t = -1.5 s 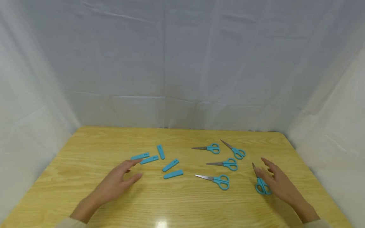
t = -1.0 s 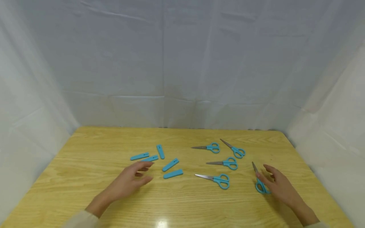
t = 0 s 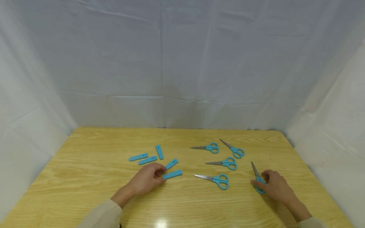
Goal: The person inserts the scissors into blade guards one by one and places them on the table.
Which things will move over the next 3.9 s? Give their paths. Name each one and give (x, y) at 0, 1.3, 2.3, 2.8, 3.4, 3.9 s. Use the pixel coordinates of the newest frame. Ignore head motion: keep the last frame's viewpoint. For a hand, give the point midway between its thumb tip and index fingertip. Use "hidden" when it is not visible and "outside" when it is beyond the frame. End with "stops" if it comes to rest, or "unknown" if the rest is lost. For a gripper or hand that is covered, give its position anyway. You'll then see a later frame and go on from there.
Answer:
blue-handled scissors: (258, 179) (258, 180) (262, 180) (259, 176) (243, 171) (241, 171)
blue blade guard: (173, 174) (173, 174) (173, 174) (169, 173) (162, 170) (160, 166)
left hand: (163, 173) (166, 174) (166, 174) (162, 174) (156, 171) (155, 167)
right hand: (250, 176) (253, 183) (258, 183) (251, 176) (237, 171) (235, 171)

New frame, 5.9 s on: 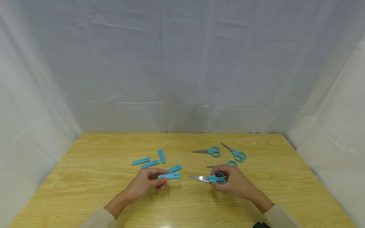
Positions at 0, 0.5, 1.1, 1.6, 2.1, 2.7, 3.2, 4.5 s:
blue-handled scissors: (210, 179) (204, 179) (202, 179) (195, 181) stops
blue blade guard: (169, 176) (170, 177) (171, 179) (175, 181) stops
left hand: (165, 174) (165, 176) (166, 177) (169, 180) (170, 180) (170, 182) stops
right hand: (206, 178) (200, 178) (198, 178) (191, 181) (189, 181) (191, 183) (189, 178) (187, 179)

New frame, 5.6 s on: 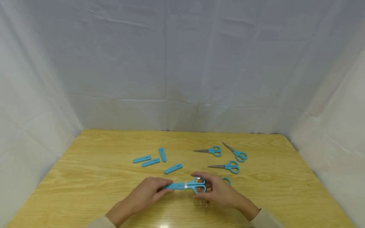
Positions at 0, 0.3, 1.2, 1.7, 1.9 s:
blue-handled scissors: (190, 186) (190, 186) (191, 188) (199, 181) (209, 174)
blue blade guard: (174, 186) (176, 186) (177, 188) (185, 178) (197, 170)
left hand: (170, 187) (170, 188) (173, 188) (174, 178) (173, 176)
right hand: (188, 183) (188, 184) (186, 186) (192, 180) (203, 173)

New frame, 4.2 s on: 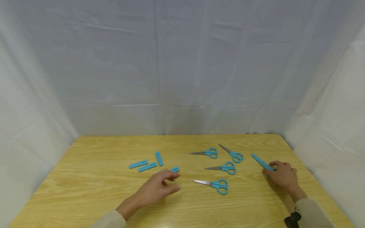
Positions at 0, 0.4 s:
left hand: (176, 178) (168, 176)
right hand: (259, 165) (246, 162)

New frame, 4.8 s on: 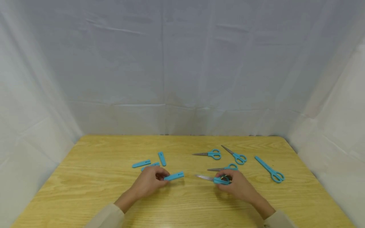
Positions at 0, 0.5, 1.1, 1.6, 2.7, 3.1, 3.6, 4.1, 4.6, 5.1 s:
blue-handled scissors: (215, 181) (208, 183) (206, 185) (204, 186) (201, 185) (201, 187) (200, 189) (197, 190) stops
blue blade guard: (175, 177) (174, 181) (175, 184) (178, 186) (181, 188) (182, 189) stops
left hand: (167, 177) (167, 181) (167, 184) (170, 186) (173, 188) (174, 189) (176, 190) stops
right hand: (209, 179) (203, 182) (201, 183) (199, 186) (195, 184) (195, 187) (194, 188) (191, 188) (191, 189) (190, 191)

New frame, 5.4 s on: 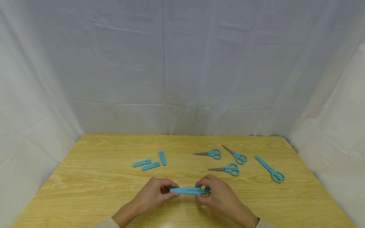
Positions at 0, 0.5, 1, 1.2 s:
blue-handled scissors: (196, 191) (199, 188) (211, 180) (218, 177)
blue blade guard: (181, 191) (185, 185) (198, 175) (206, 171)
left hand: (176, 190) (175, 182) (178, 177) (181, 178)
right hand: (190, 190) (193, 187) (204, 179) (211, 175)

